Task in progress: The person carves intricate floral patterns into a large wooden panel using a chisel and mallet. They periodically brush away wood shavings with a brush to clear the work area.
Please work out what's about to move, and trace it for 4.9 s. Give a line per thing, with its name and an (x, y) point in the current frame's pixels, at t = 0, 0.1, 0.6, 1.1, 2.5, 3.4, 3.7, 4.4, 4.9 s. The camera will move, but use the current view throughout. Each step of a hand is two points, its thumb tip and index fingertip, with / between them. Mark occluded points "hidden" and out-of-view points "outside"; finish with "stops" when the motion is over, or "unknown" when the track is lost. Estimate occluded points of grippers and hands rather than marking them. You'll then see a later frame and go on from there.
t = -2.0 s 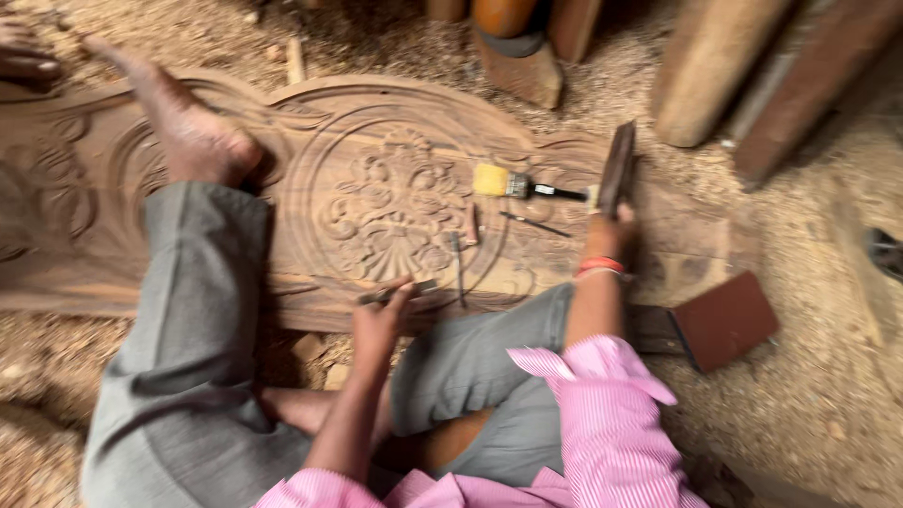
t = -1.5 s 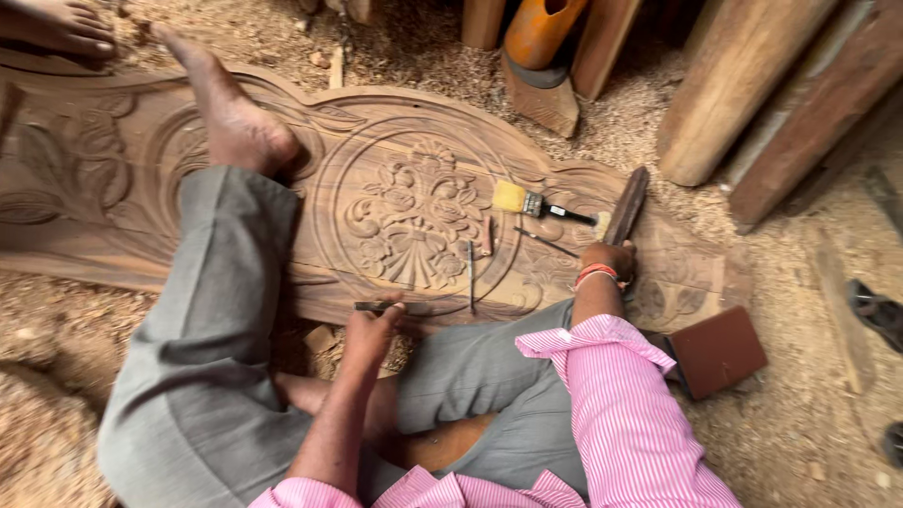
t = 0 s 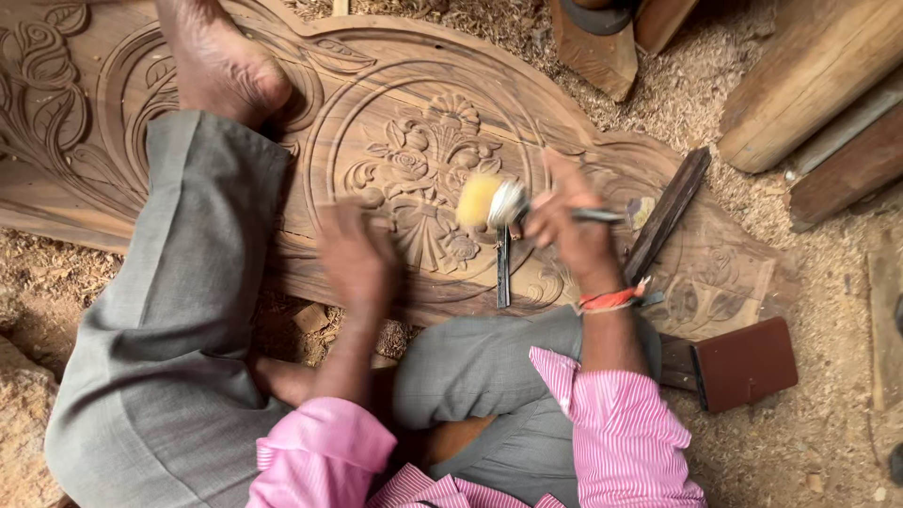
paintbrush with yellow bristles and black handle: (525, 206) (489, 235) (464, 245) (464, 239) (384, 239) (391, 243) (373, 235) (379, 146) (447, 163)
left hand: (378, 218)/(357, 202) (342, 212)/(309, 186) (336, 226)/(319, 202) (339, 230)/(322, 200) (334, 231)/(317, 201) (337, 232)/(316, 193) (340, 231)/(312, 191) (343, 227)/(323, 192) (346, 226)/(331, 197)
right hand: (547, 205)/(546, 163) (491, 239)/(483, 217) (450, 250)/(446, 234) (451, 248)/(443, 230) (374, 245)/(364, 228) (383, 235)/(373, 226) (370, 220)/(359, 214) (369, 143)/(359, 132) (425, 171)/(419, 156)

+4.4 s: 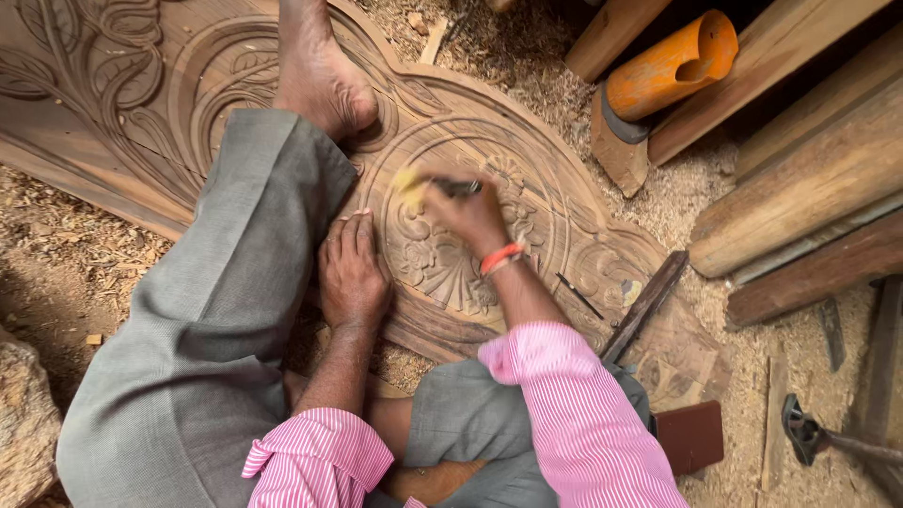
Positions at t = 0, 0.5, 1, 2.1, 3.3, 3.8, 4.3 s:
paintbrush with yellow bristles and black handle: (437, 185) (498, 218) (499, 249) (581, 288) (551, 264) (506, 261) (477, 221)
right hand: (431, 180)/(423, 167) (478, 220)/(475, 205) (499, 250)/(489, 233) (559, 283)/(562, 270) (530, 261)/(532, 242) (498, 250)/(505, 236) (464, 219)/(471, 205)

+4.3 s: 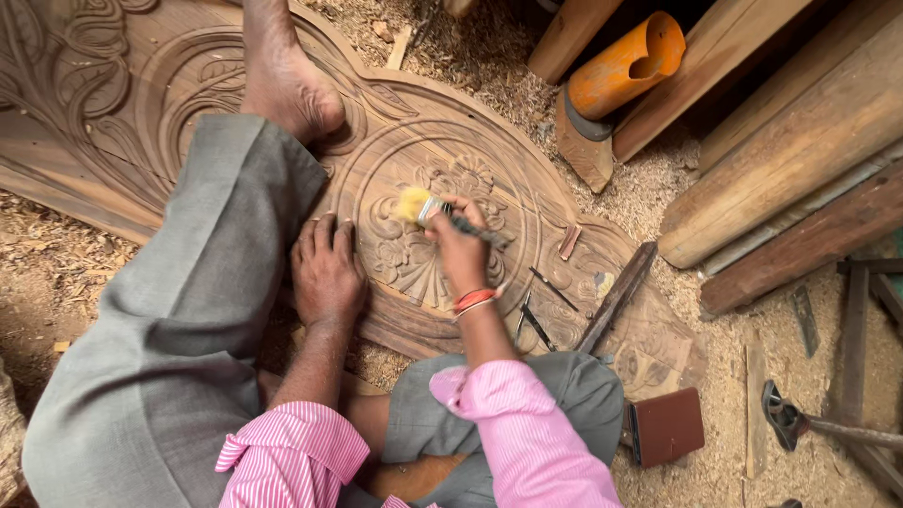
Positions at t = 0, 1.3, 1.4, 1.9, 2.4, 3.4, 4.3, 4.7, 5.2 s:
paintbrush with yellow bristles and black handle: (446, 216) (530, 149) (502, 179) (526, 213) (514, 206) (561, 173) (563, 191) (546, 221) (610, 296)
right hand: (432, 214)/(439, 201) (525, 157)/(524, 142) (490, 183)/(487, 169) (513, 222)/(510, 206) (492, 212)/(491, 198) (543, 173)/(546, 165) (534, 195)/(531, 178) (524, 223)/(519, 215) (574, 268)/(586, 268)

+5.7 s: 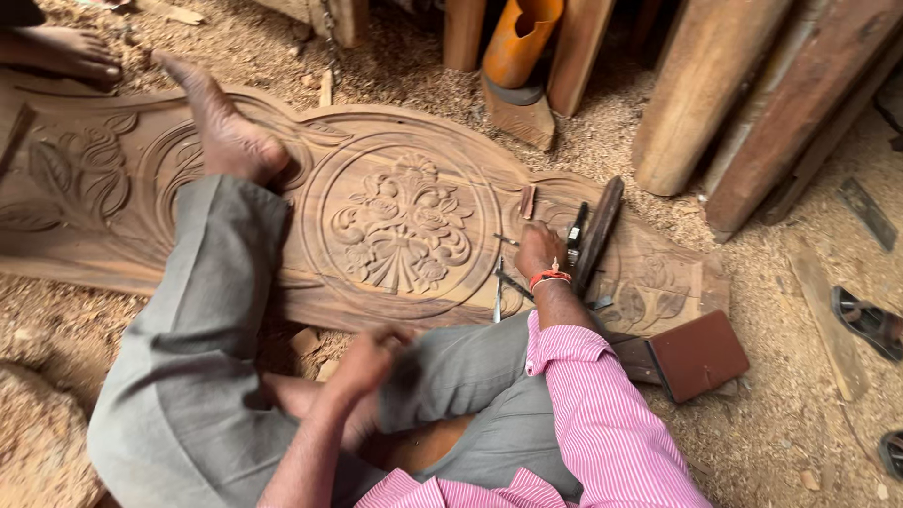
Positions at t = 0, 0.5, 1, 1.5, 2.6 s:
dark wooden mallet stick: (595, 237) (595, 237) (595, 237) (595, 237) (511, 208)
thin dark metal chisel: (509, 241) (498, 248) (393, 313) (336, 283) (399, 218)
left hand: (400, 340)/(408, 337) (391, 328)/(398, 317) (394, 323)/(404, 316) (346, 285)/(344, 272) (394, 234)/(392, 226)
right hand: (537, 245)/(535, 235) (495, 246)/(495, 245) (408, 324)/(401, 321) (578, 264)/(618, 266) (491, 263)/(498, 254)

